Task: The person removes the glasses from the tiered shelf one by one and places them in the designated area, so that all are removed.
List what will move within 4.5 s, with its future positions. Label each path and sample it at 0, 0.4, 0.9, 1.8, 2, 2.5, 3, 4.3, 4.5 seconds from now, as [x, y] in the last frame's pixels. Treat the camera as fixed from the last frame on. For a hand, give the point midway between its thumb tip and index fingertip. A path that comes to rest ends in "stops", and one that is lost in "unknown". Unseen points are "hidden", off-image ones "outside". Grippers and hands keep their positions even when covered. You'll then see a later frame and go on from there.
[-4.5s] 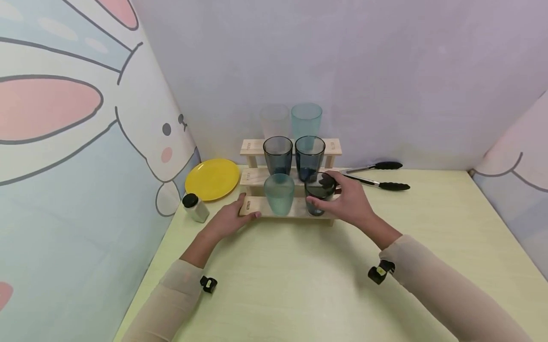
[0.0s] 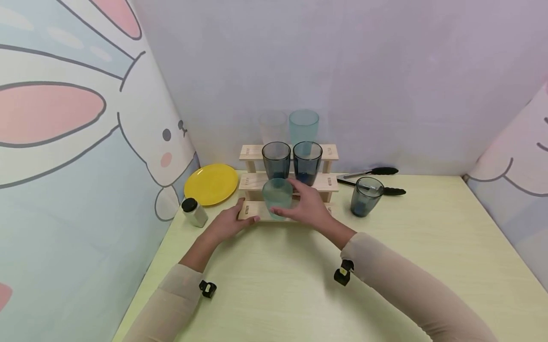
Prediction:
frosted teal glass: [277, 199] [277, 198] [281, 199] [307, 191] [317, 188] [340, 183] [365, 179] [409, 179] [406, 185]
right hand: [279, 195] [277, 194] [280, 193] [308, 184] [318, 180] [340, 173] [365, 172] [416, 173] [411, 178]

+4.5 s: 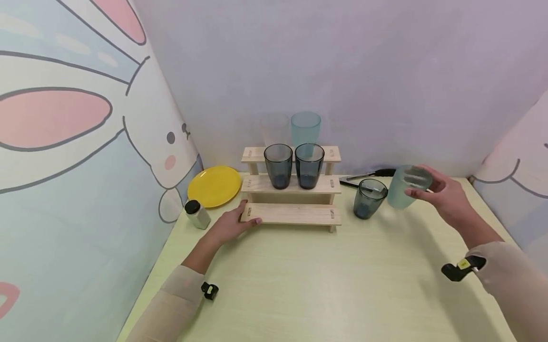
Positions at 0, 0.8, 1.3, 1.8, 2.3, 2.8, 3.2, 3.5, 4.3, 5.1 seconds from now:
frosted teal glass: [408, 187] [396, 200] [395, 199] [388, 203] stops
right hand: [415, 180] [403, 194] [403, 194] [407, 186] [401, 172] [370, 163] [342, 160] [328, 159] [306, 158] [304, 160]

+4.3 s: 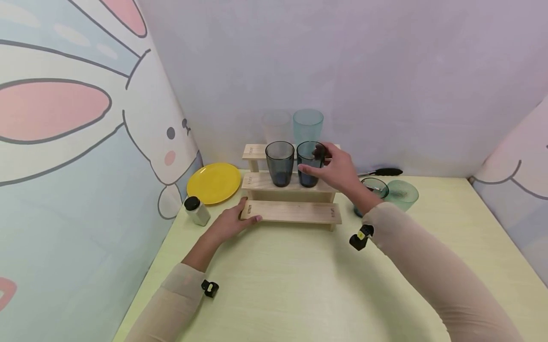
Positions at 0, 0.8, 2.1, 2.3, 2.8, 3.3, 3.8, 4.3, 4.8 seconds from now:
dark smoky glass: [311, 163] [310, 165] [349, 159] [356, 159] [377, 161] [401, 164] [424, 167] [441, 170] [438, 180]
right hand: [308, 156] [306, 157] [343, 146] [352, 147] [376, 148] [401, 150] [425, 153] [442, 156] [440, 168]

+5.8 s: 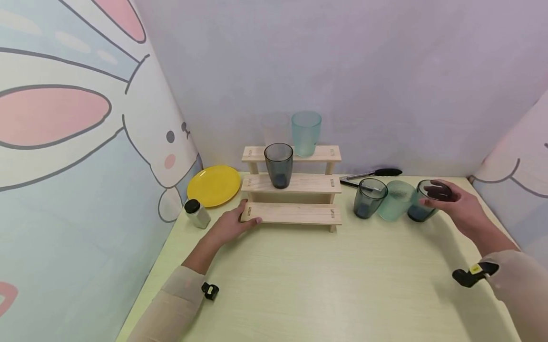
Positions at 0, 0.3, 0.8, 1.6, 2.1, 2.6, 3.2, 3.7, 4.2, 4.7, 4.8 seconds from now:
right hand: [431, 191] [431, 193] [430, 190] [403, 159] [346, 155] [308, 160] [283, 157] [276, 156] stops

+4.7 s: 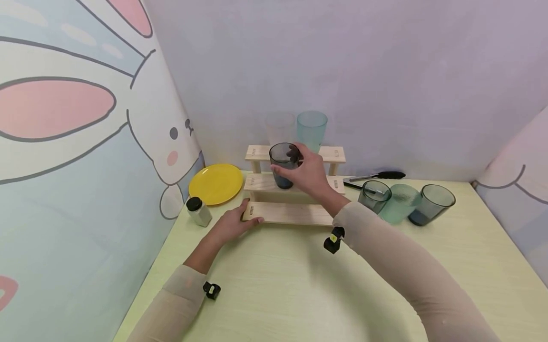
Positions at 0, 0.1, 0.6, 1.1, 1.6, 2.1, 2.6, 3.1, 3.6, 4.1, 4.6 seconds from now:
dark smoky glass: [284, 165] [285, 164] [297, 164] [317, 171] [340, 180] [360, 188] [372, 201] [377, 213] [377, 221] stops
right hand: [280, 155] [281, 154] [295, 154] [316, 160] [341, 168] [362, 178] [374, 194] [380, 209] [380, 220] [379, 220] [380, 216]

